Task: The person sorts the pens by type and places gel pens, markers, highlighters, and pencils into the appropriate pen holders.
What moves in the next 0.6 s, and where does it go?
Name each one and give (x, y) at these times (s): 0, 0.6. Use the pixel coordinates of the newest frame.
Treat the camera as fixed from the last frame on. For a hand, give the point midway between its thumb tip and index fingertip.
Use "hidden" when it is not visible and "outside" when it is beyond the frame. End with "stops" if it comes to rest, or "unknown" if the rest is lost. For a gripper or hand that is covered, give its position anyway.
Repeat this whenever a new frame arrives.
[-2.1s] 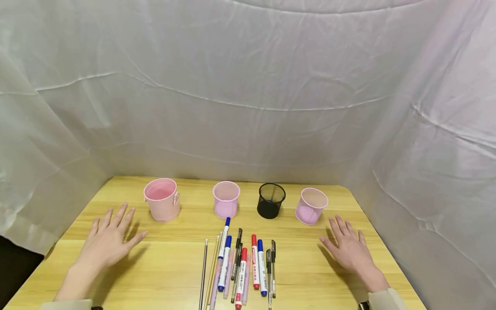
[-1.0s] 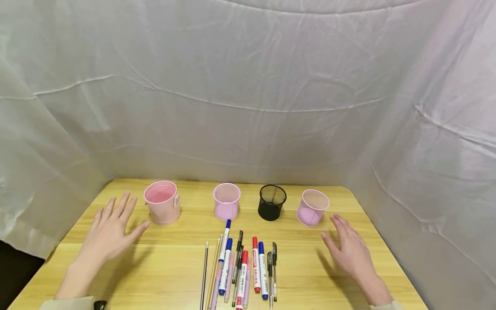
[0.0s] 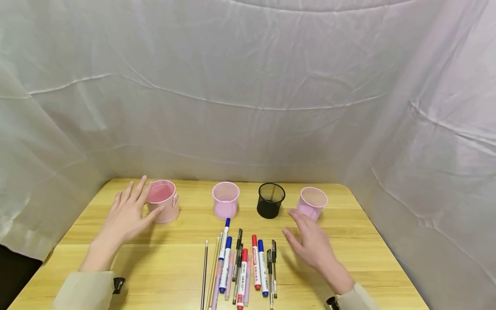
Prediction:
right hand: (287, 220) (266, 222)

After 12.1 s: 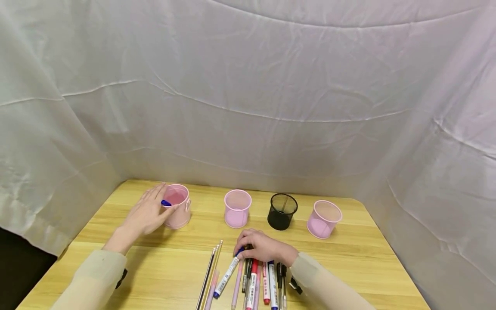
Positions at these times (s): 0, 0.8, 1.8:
blue-capped white marker: (229, 273) (228, 265) (242, 245)
right hand: (237, 257) (240, 253) (243, 231)

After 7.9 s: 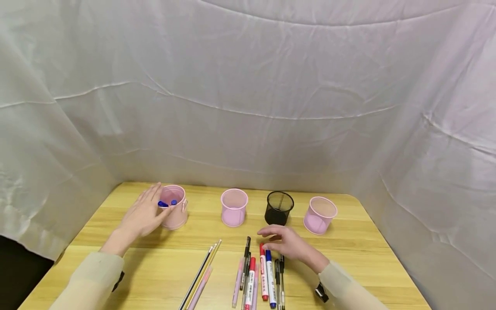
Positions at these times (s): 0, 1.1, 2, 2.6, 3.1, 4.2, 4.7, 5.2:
red-capped white marker: (263, 272) (261, 275) (260, 282) (260, 281) (259, 282) (253, 284) (255, 276) (259, 263)
right hand: (261, 239) (262, 252) (270, 248) (264, 261) (261, 262) (266, 263) (267, 251) (264, 236)

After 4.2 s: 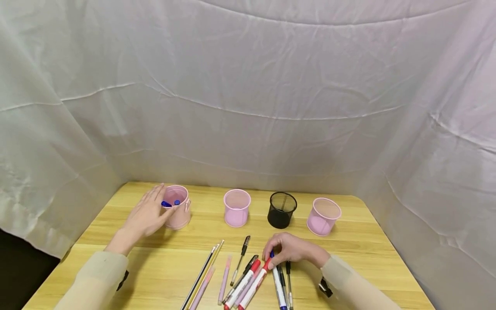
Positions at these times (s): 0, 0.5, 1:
red-capped white marker: (255, 285) (258, 277) (261, 263)
right hand: (268, 264) (269, 252) (267, 237)

